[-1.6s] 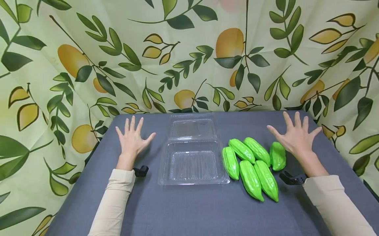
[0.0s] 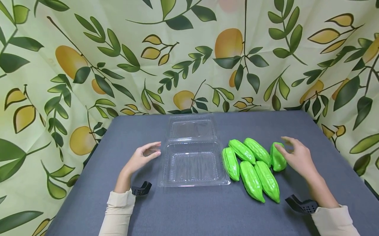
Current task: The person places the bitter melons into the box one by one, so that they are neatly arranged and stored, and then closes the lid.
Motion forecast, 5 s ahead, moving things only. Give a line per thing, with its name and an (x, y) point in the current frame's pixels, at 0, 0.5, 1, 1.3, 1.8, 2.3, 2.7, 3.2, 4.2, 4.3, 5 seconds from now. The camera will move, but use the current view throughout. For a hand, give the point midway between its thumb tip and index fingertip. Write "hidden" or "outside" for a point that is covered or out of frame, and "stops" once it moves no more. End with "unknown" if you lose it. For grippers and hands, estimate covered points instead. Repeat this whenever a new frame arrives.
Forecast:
green bitter melon: (278, 157) (278, 157) (280, 158) (280, 158) (280, 153) (272, 151) (262, 154) (249, 157) (229, 158) (228, 158) (214, 158)
left hand: (161, 149) (166, 155) (167, 155) (168, 154) (170, 153) (171, 155) stops
right hand: (283, 142) (285, 148) (286, 152) (287, 154) (288, 149) (280, 147) (270, 150) (256, 153) (236, 152) (233, 151) (219, 152)

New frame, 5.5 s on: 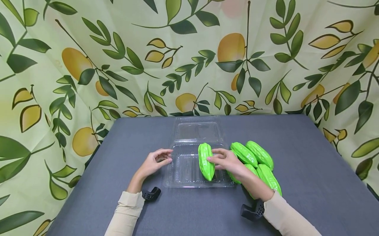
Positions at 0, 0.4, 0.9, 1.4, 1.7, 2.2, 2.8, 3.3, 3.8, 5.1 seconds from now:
green bitter melon: (206, 161) (197, 161) (190, 161) (184, 163) (181, 164) stops
right hand: (211, 156) (202, 156) (195, 157) (188, 160) (185, 160) (184, 163) (189, 163) (194, 165) (204, 166) (247, 161)

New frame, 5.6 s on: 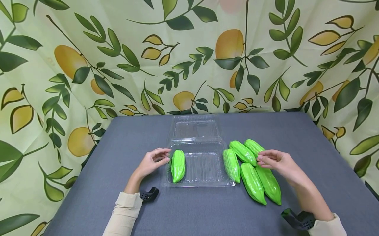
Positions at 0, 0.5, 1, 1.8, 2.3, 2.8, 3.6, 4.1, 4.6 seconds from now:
right hand: (262, 157) (272, 151) (271, 142) (260, 144) (257, 146) (258, 146) (262, 140) (262, 138) (259, 137)

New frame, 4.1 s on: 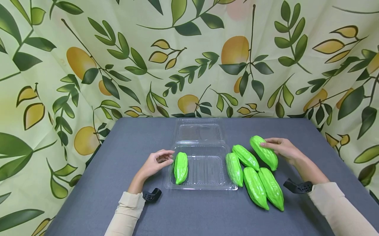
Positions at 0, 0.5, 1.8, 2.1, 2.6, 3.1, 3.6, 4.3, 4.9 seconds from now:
green bitter melon: (264, 153) (260, 152) (243, 153) (239, 154) (234, 157) (229, 159) (222, 162) (215, 162) (211, 161)
right hand: (265, 143) (262, 141) (248, 143) (244, 144) (239, 147) (233, 150) (226, 152) (219, 152) (215, 151)

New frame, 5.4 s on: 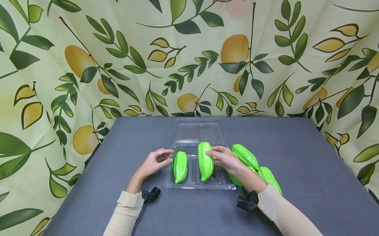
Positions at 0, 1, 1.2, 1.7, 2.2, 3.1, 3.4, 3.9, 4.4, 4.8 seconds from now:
green bitter melon: (205, 161) (196, 164) (196, 165) (194, 167) stops
right hand: (210, 152) (200, 156) (200, 158) (199, 161) (199, 161) (206, 161) (212, 161) (227, 163) (241, 161) (254, 160)

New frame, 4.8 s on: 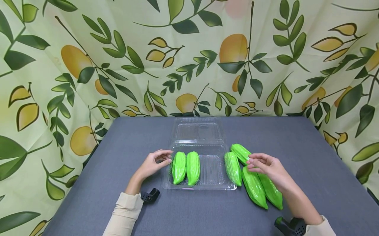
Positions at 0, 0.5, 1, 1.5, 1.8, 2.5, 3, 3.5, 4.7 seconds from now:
green bitter melon: (271, 189) (271, 189) (271, 189) (271, 189) (271, 189) (271, 189) (271, 189) (273, 187) (272, 178)
right hand: (253, 160) (264, 156) (269, 157) (269, 163) (267, 166) (266, 170) (266, 172) (266, 172) (272, 164)

